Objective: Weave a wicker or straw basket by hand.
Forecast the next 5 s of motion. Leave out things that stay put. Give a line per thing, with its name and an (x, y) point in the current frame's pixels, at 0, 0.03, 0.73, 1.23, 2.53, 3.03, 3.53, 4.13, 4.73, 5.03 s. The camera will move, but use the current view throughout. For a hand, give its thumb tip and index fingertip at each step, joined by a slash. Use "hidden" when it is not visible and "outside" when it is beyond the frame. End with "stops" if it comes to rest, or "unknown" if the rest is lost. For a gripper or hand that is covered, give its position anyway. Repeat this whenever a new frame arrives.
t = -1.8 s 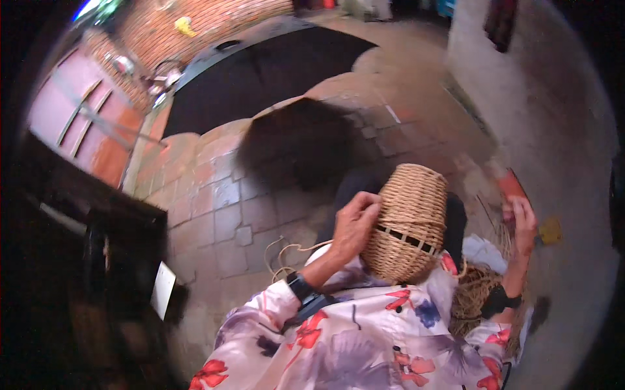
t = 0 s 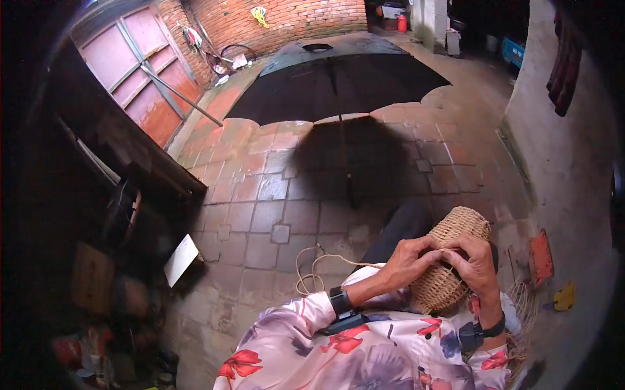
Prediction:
open black umbrella: (334, 80) (334, 80) (334, 80) (334, 80) (309, 86) (309, 90) (301, 88) stops
straw weaving cord: (327, 261) (327, 262) (331, 255) (353, 230) hidden (339, 241) (337, 241) (341, 240) (347, 245) (351, 246)
left hand: (439, 254)/(438, 251) (439, 254)/(438, 250) (260, 100)/(273, 106) (246, 70)/(259, 72) (215, 94)/(218, 97) (205, 97)/(208, 99) (198, 96)/(204, 97) (202, 96)/(209, 100) (364, 196)/(371, 189) (441, 279)/(450, 266)
right hand: (447, 254)/(448, 248) (447, 254)/(448, 249) (454, 256)/(455, 256) (461, 257)/(465, 255) unknown

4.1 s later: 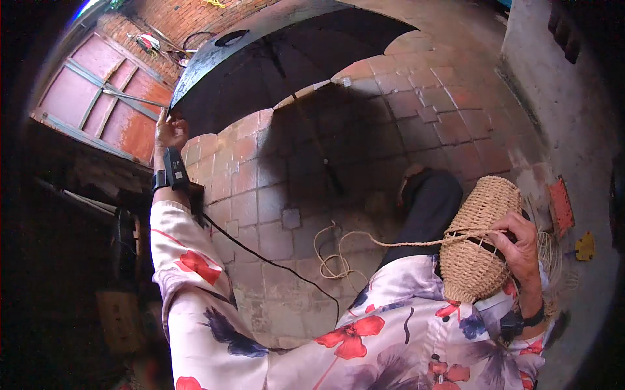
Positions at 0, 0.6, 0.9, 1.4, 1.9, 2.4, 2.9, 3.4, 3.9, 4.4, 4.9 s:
straw weaving cord: (359, 234) (368, 240) (375, 248) (370, 248) (356, 257) (354, 255) (356, 248) (356, 241) (370, 254) (382, 240) (386, 229)
left hand: (164, 106)/(172, 107) (377, 179)/(383, 169) (476, 266)/(484, 249) (439, 229)/(441, 226) (429, 222)/(431, 223) (434, 229)/(434, 228) (441, 231)/(436, 226) (442, 227)/(437, 225) (422, 238)/(416, 239) (422, 191)/(426, 184) (451, 192)/(452, 184)
right hand: (495, 236)/(497, 232) (500, 236)/(502, 233) (508, 252)/(510, 244) (529, 376)/(535, 368) unknown

